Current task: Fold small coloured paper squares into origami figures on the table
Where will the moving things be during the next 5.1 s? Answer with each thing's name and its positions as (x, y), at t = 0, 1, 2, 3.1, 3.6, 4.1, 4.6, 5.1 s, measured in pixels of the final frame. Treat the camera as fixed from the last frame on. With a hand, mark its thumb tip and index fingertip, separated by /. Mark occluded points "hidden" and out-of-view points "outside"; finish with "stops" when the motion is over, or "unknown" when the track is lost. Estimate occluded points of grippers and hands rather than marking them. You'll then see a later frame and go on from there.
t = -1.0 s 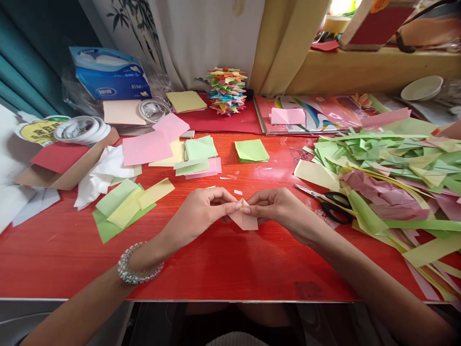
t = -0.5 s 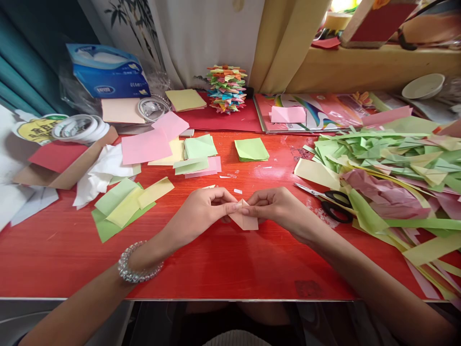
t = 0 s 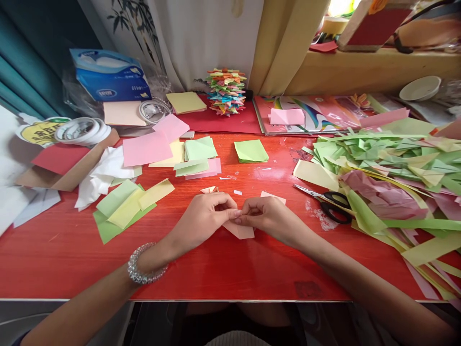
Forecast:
small peach origami paper piece: (240, 227) (244, 194) (242, 199) (242, 212) (236, 215) (244, 195) (241, 201) (240, 198)
left hand: (242, 209)/(239, 219) (245, 202)/(242, 205) (243, 200)/(244, 203) (246, 211)/(241, 212) (239, 199)/(238, 207) (240, 198)/(237, 204) (240, 196)/(237, 199) (232, 192)/(236, 189)
right hand: (234, 218)/(243, 224) (248, 195)/(247, 203) (253, 195)/(239, 187) (246, 210)/(238, 201) (242, 210)/(236, 198) (249, 190)/(242, 196) (244, 201)/(244, 206) (250, 193)/(248, 192)

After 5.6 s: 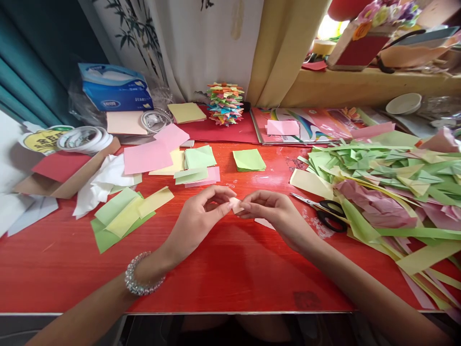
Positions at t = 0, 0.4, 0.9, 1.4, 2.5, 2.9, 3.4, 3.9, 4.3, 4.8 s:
small peach origami paper piece: (236, 206) (239, 211) (233, 217) (235, 213) (239, 204) (240, 202) (240, 205) (241, 207) (237, 208) (236, 207)
left hand: (233, 202)/(234, 197) (241, 208)/(243, 210) (234, 205)/(234, 215) (237, 206)/(236, 212) (234, 204)/(245, 199) (235, 205)/(241, 204) (232, 207)/(238, 206) (233, 208)/(240, 208) (238, 207)/(238, 214) (238, 207)/(240, 214)
right hand: (244, 205)/(242, 206) (235, 218)/(235, 221) (241, 210)/(239, 217) (243, 207)/(241, 213) (251, 201)/(244, 194) (248, 206)/(247, 201) (249, 205)/(244, 204) (243, 206)/(239, 212) (240, 209)/(237, 212) (239, 209)/(240, 216)

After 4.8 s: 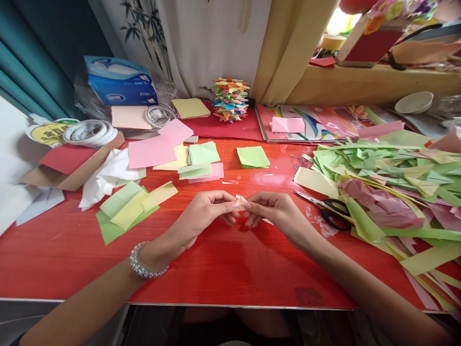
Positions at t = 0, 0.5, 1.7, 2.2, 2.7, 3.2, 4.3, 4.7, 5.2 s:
left hand: (243, 203)/(244, 209) (243, 214)/(242, 216) (242, 202)/(239, 213) (238, 201)/(230, 216) (240, 212)/(256, 202) (244, 202)/(242, 202) (243, 204)/(240, 215) (241, 199)/(239, 209) (242, 203)/(237, 214)
right hand: (244, 204)/(244, 212) (243, 209)/(242, 219) (237, 217)/(237, 228) (237, 215)/(230, 222) (245, 211)/(233, 218) (245, 211)/(237, 203) (240, 216)/(241, 229) (241, 215)/(241, 228) (244, 211)/(243, 222)

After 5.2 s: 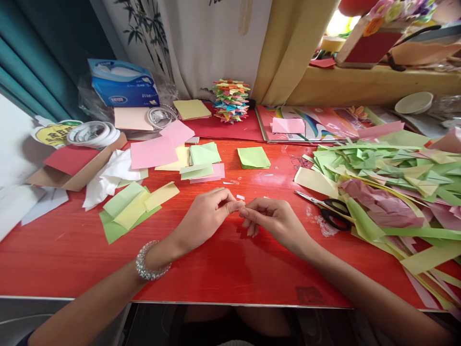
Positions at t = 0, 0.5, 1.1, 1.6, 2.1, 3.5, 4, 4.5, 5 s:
small peach origami paper piece: (241, 208) (239, 214) (213, 216) (212, 219) (212, 219) hidden hidden hidden hidden
peach paper square: (269, 200) (269, 200) (270, 215) (264, 206) (268, 191) (269, 193) (267, 193) (266, 194) (263, 199)
left hand: (243, 202)/(238, 213) (242, 206)/(239, 216) (213, 205)/(215, 212) (247, 183)/(247, 183) (262, 180)/(258, 179) (263, 187)/(263, 183) (262, 188)/(262, 187) (261, 187)/(260, 188) (261, 190)/(257, 195)
right hand: (245, 210)/(244, 221) (242, 214)/(246, 228) (263, 209)/(267, 204) (261, 198)/(272, 201) (270, 187)/(263, 187) (272, 187)/(265, 187) (273, 188)/(265, 186) (272, 188)/(262, 188) (269, 191)/(260, 195)

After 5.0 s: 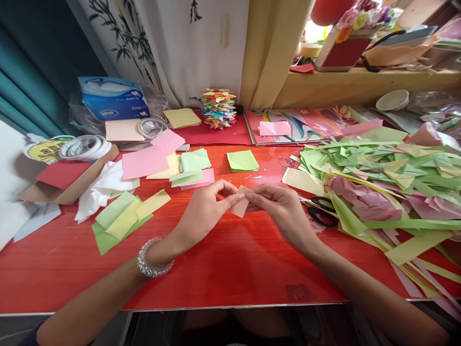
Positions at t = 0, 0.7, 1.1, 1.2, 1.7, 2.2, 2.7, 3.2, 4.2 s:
peach paper square: (242, 202) (251, 206) (265, 184) (249, 196) (243, 207) (244, 202) (248, 203) (247, 207) (247, 212)
left hand: (243, 193)/(242, 198) (251, 200)/(250, 207) (242, 199)/(246, 194) (246, 205)/(248, 191) (244, 198)/(246, 187) (235, 191)/(243, 187) (238, 196)/(250, 192) (241, 194)/(248, 193) (245, 198)/(245, 207)
right hand: (250, 194)/(244, 198) (253, 190)/(253, 199) (267, 174)/(264, 179) (257, 181)/(253, 179) (248, 194)/(241, 178) (251, 188)/(245, 195) (254, 186)/(246, 196) (252, 191)/(249, 199) (250, 194)/(245, 201)

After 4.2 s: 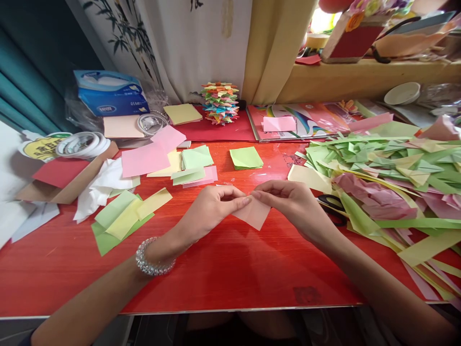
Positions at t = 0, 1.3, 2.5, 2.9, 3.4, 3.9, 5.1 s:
left hand: (251, 197)/(251, 206) (248, 199)/(245, 210) (247, 193)/(248, 195) (246, 196)/(246, 198) (247, 200)/(248, 202) (248, 193)/(248, 201) (246, 201)/(248, 209)
right hand: (256, 192)/(251, 200) (253, 197)/(253, 206) (258, 196)/(248, 194) (257, 190)/(240, 197) (248, 202)/(245, 210) (248, 204)/(246, 211) (252, 201)/(249, 213)

